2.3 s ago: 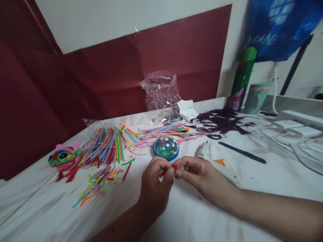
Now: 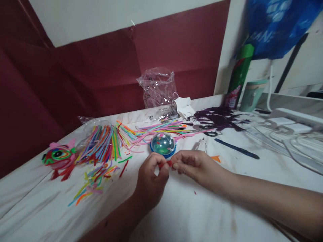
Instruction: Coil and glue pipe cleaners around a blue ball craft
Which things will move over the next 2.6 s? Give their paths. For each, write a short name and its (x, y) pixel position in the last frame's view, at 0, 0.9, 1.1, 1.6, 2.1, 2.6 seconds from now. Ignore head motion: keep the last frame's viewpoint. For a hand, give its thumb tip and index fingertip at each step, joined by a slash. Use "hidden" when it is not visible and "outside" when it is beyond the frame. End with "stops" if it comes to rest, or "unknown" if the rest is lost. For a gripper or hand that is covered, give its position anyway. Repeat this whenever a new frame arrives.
short red pipe cleaner: (169, 163) (171, 171) (170, 164) (173, 164) (172, 162) (172, 165)
left hand: (165, 165)/(166, 171) (170, 171)/(171, 177) (167, 165)/(168, 171) (169, 165)/(170, 168) (172, 165)/(172, 165) (167, 164)/(169, 169)
right hand: (173, 166)/(172, 171) (179, 171)/(179, 178) (173, 167)/(176, 174) (176, 164)/(181, 171) (171, 160)/(179, 168) (170, 165)/(177, 170)

